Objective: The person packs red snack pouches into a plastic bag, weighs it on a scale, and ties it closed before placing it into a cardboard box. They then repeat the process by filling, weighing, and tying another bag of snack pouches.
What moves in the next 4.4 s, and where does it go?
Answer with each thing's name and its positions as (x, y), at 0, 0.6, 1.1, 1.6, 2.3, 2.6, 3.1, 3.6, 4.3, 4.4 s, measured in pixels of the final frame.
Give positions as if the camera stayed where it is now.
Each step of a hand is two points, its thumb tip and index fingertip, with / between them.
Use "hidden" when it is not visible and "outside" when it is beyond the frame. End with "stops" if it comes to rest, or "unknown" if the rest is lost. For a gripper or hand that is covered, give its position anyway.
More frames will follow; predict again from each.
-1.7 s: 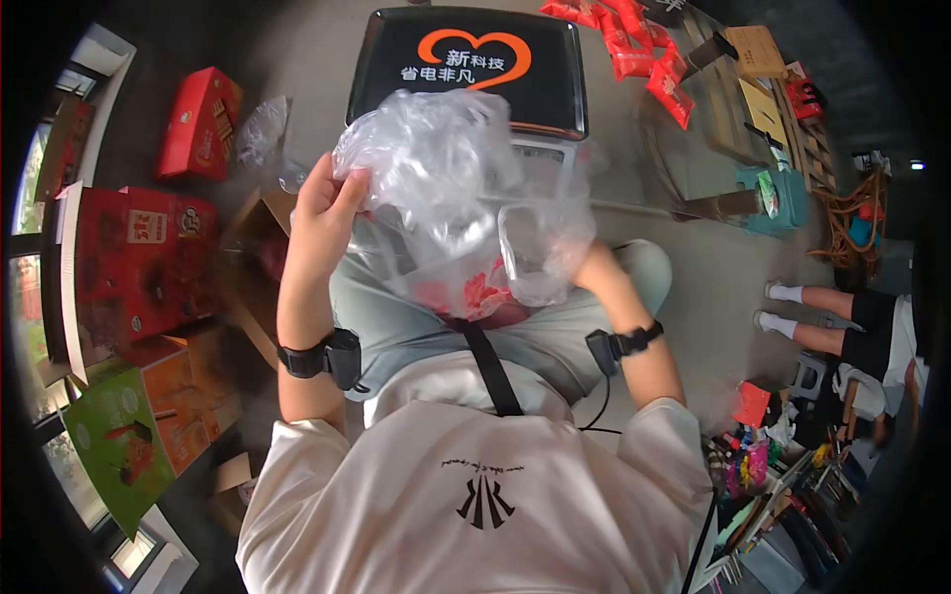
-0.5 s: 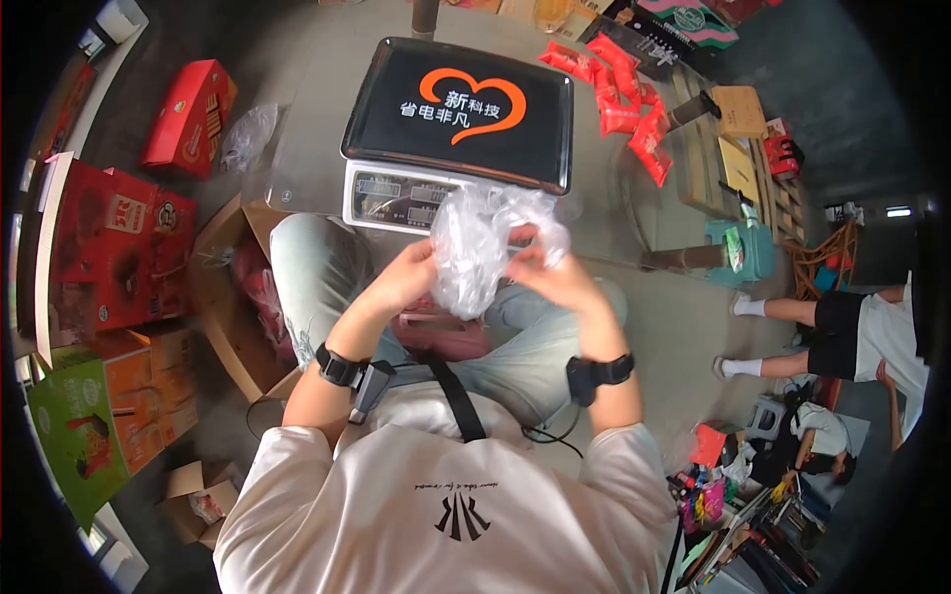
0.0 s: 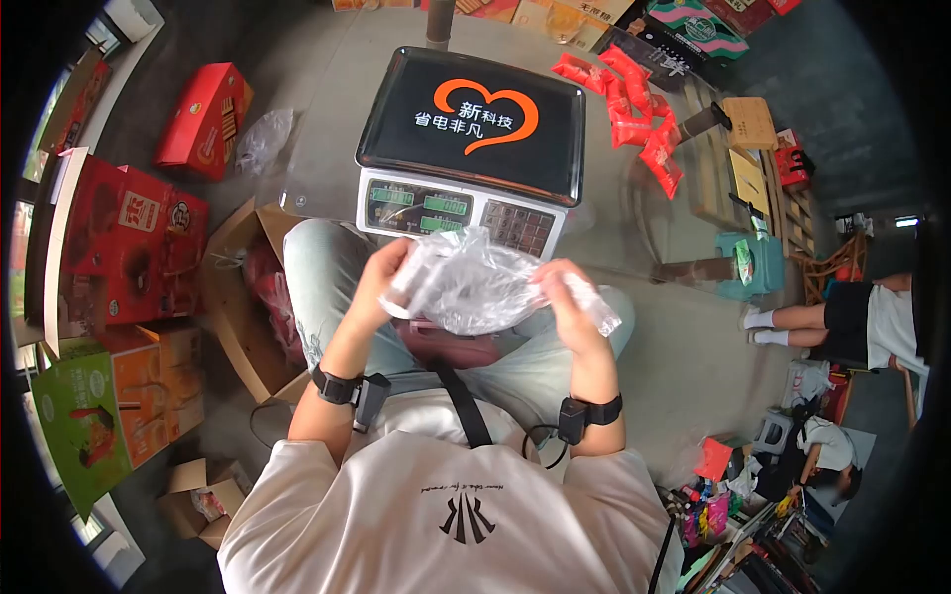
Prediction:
clear plastic bag: (475, 282) (496, 278) (506, 296) (432, 169) (523, 116) (581, 117) (552, 147) (571, 139) (548, 142) (547, 140)
red snack pouch: (663, 171) (663, 171) (663, 171) (663, 171) (663, 171) (663, 171) (663, 171) (661, 151) (620, 208) (623, 219)
left hand: (422, 265)/(430, 252) (464, 245)/(427, 200) (484, 228)/(481, 231) (212, 245)/(196, 232) (305, 234)/(316, 193) (396, 207)/(401, 191) (457, 279)/(430, 267) (477, 216)/(474, 224) (420, 157)/(443, 154) (409, 127)/(443, 140)
right hand: (540, 282)/(531, 281) (537, 307)/(534, 271) (522, 358)/(500, 337) (696, 357)/(699, 322) (709, 296)/(711, 275) (613, 230)/(615, 213) (595, 231)/(588, 218) (665, 163)/(685, 143) (616, 227)/(642, 217) (618, 233)/(634, 227)

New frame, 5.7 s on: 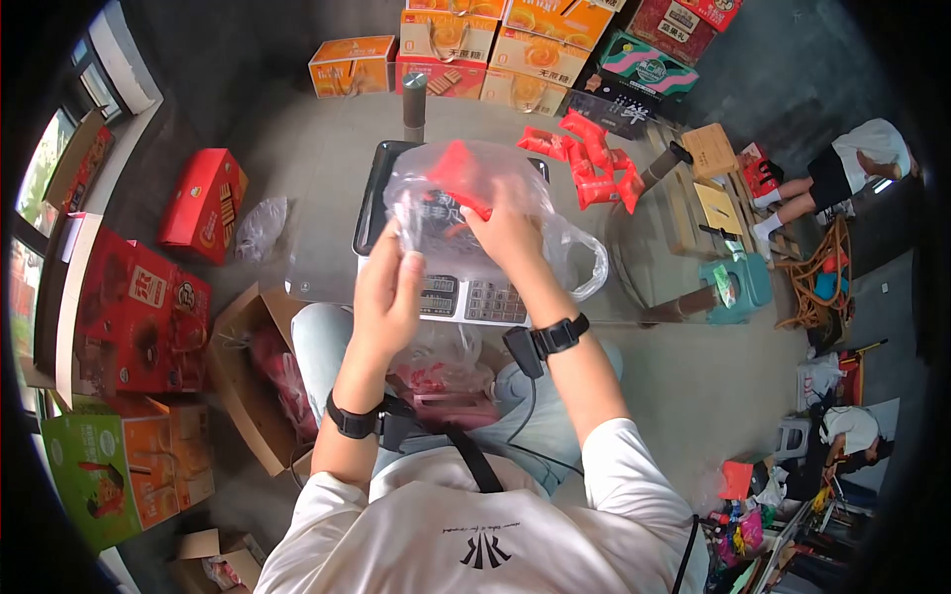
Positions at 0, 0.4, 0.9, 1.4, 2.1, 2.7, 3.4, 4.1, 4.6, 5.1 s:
clear plastic bag: (473, 211) (463, 209) (473, 211) (475, 206) (485, 227) (460, 213) (441, 211) (467, 201) (455, 219) (453, 224)
red snack pouch: (461, 178) (446, 197) (459, 189) stops
red snack pouch: (597, 192) (597, 192) (597, 192) (587, 193) (617, 276) (556, 284) (434, 224) (452, 213) stops
left hand: (416, 256)/(409, 218) (378, 220)/(393, 219) (377, 258)/(392, 261) (368, 267)/(384, 280) (383, 285)/(399, 288) (391, 226)/(408, 214) (365, 243)/(389, 246) (370, 266)/(378, 268) (355, 312)/(367, 299) (350, 304)/(359, 309)
right hand: (471, 207)/(496, 174) (481, 215)/(494, 194) (583, 212)/(597, 207) (567, 199)/(590, 186) (638, 290)/(623, 267) (555, 317)/(586, 268) (450, 247)/(446, 215) (590, 286)/(594, 284) (622, 247)/(632, 246) (607, 193)/(627, 172)

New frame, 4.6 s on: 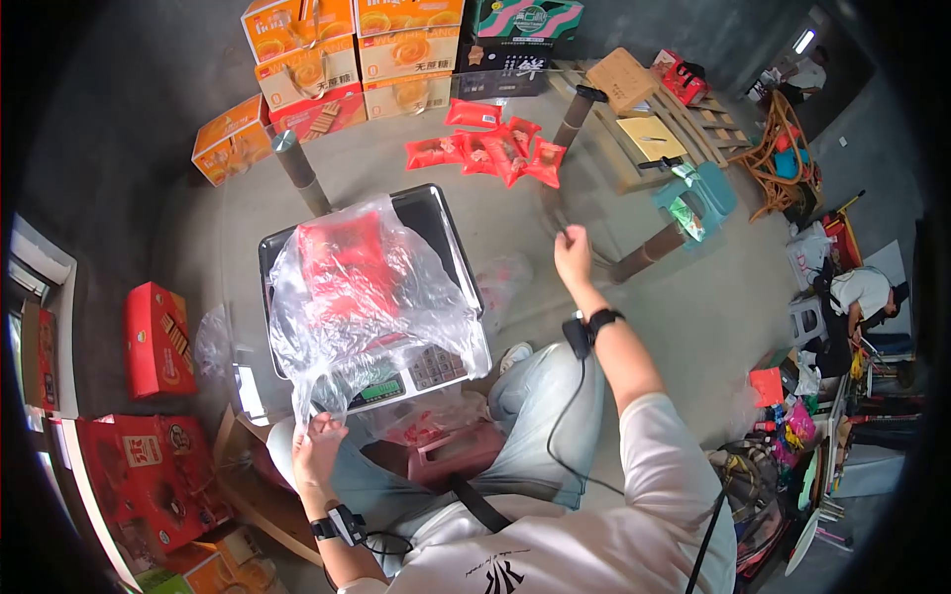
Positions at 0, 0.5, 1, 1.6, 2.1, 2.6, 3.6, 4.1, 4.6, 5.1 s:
clear plastic bag: (361, 297) (364, 299) (361, 295) (360, 298) (342, 315) (331, 350) (328, 320) (355, 285) (359, 278) (348, 308)
red snack pouch: (545, 162) (538, 155) (541, 213) (553, 338) (438, 387) (335, 318) (373, 258) stops
red snack pouch: (507, 157) (507, 157) (507, 157) (507, 157) (507, 157) (507, 157) (507, 157) (502, 157) (503, 159) (521, 252)
left hand: (307, 438)/(313, 418) (298, 433)/(310, 433) (304, 429)/(314, 422) (300, 432)/(308, 418) (295, 438)/(304, 428) (316, 460)/(295, 419) (301, 455)/(252, 403) (336, 432)/(316, 396) (338, 419)/(321, 383) (331, 466)/(311, 426)
right hand: (560, 235)/(570, 228) (523, 179)/(537, 147) (532, 233)/(549, 204) (599, 337)/(538, 308) (451, 435)/(437, 362) (369, 351)/(339, 327) (465, 327)/(461, 331) (508, 169)/(527, 161) (497, 178)/(524, 164) (524, 250)/(513, 241)

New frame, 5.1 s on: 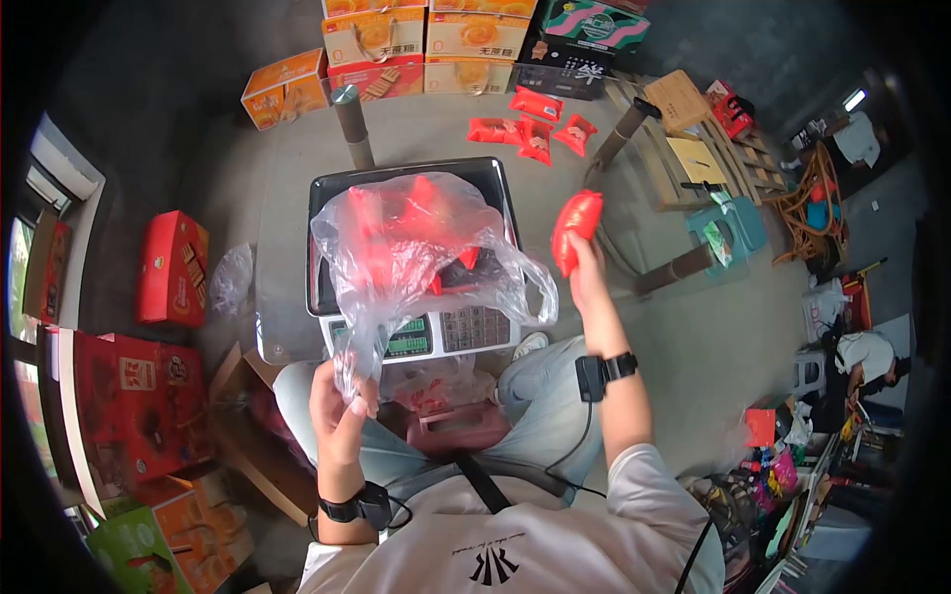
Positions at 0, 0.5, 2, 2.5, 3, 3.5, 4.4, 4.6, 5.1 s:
clear plastic bag: (413, 245) (411, 267) (371, 291) (376, 299) (363, 294) (388, 275) (393, 216) (395, 215) (391, 234)
red snack pouch: (576, 232) (599, 348) (366, 312) (376, 283) (382, 298) (374, 275) hidden hidden hidden
red snack pouch: (535, 141) (535, 141) (535, 141) (535, 141) (535, 141) (535, 141) (529, 135) (532, 138) (545, 220)
left hand: (361, 402)/(347, 358) (352, 414)/(340, 371) (287, 330)/(290, 341) (314, 348)/(303, 345) (301, 331)/(302, 324) (309, 331)/(303, 327) (310, 309)/(301, 311) (313, 303)/(304, 305) (328, 342)/(320, 341)
right hand: (576, 232)/(565, 224) (632, 332)/(560, 281) (460, 207)/(465, 151) (427, 261)/(434, 209) (445, 228)/(450, 202) (409, 260)/(395, 217) (518, 160)/(528, 130) (517, 163)/(529, 139) (539, 237)/(556, 229)

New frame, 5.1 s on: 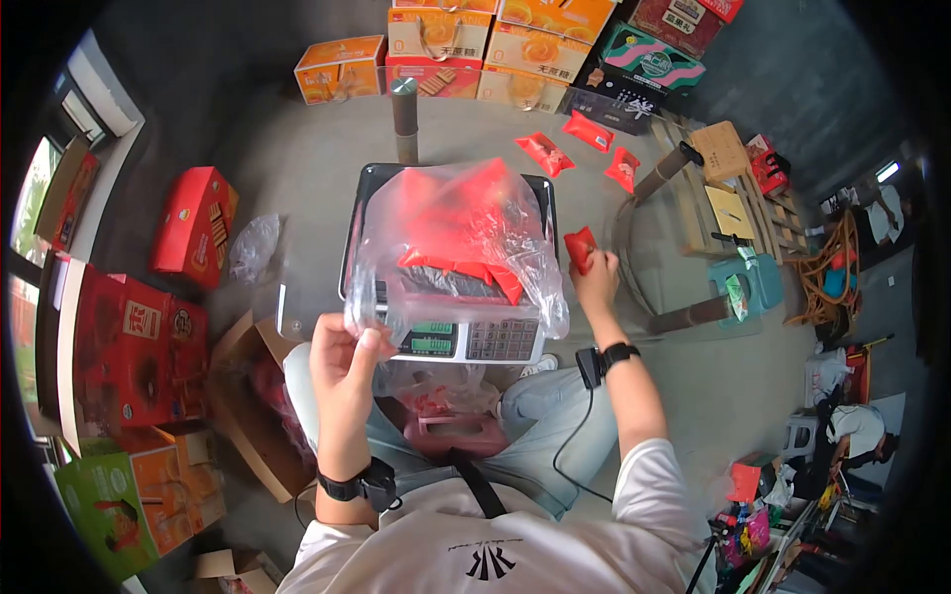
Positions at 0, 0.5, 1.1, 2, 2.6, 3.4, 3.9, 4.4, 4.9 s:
clear plastic bag: (453, 238) (465, 273) (444, 292) (442, 318) (435, 316) (453, 330) (449, 243) (445, 291) (439, 279)
red snack pouch: (581, 248) (600, 366) (523, 379) (455, 265) (434, 279) hidden hidden hidden hidden
left hand: (372, 332)/(362, 329) (377, 360)/(376, 355) (368, 374)/(365, 371) (361, 359)/(347, 355) (364, 350)/(349, 332) (237, 223)/(245, 192) (252, 141)/(249, 140) (360, 281)/(373, 274) (455, 317)/(462, 291)
right hand: (574, 263)/(592, 258) (629, 365)/(589, 339) (558, 388)/(515, 348) (470, 295)/(484, 237) (423, 310)/(441, 277) (707, 188)/(691, 195) (657, 142)/(647, 142) (543, 298)/(532, 288) (467, 328)/(474, 312)

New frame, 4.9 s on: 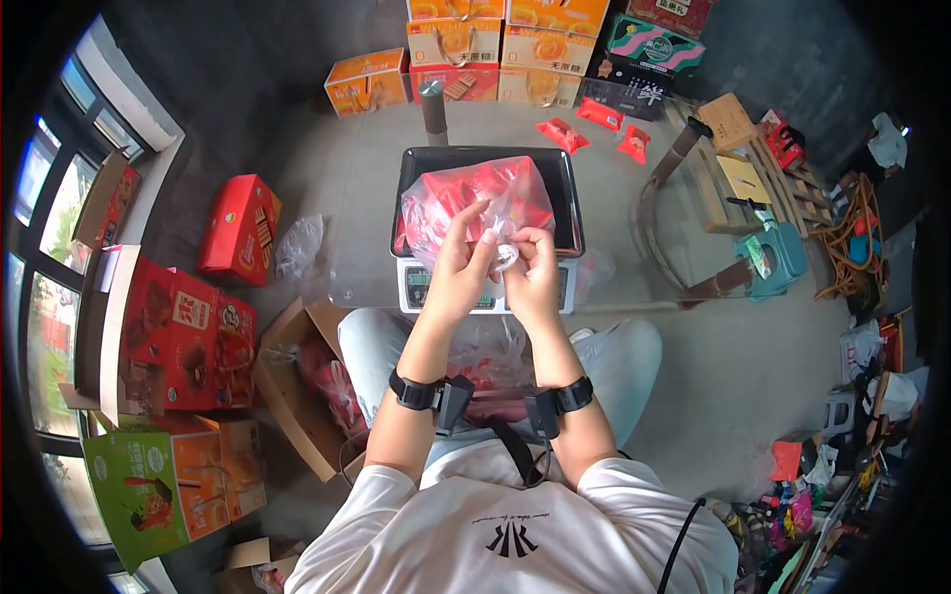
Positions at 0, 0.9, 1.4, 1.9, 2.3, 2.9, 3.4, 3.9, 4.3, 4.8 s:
left hand: (490, 231)/(494, 214) (495, 242)/(497, 242) (467, 252)/(465, 244) (477, 247)/(480, 237) (441, 222)/(441, 224) (399, 200)/(404, 209) (392, 222)/(399, 231) (397, 221)/(409, 229) (397, 217)/(405, 230) (451, 270)/(424, 244)
right hand: (502, 253)/(506, 238) (501, 271)/(509, 253) (505, 233)/(513, 225) (495, 300)/(497, 284) (508, 234)/(503, 216) (532, 203)/(532, 220) (538, 236)/(541, 239) (522, 253)/(541, 233) (530, 247)/(543, 246) (535, 246)/(548, 239)

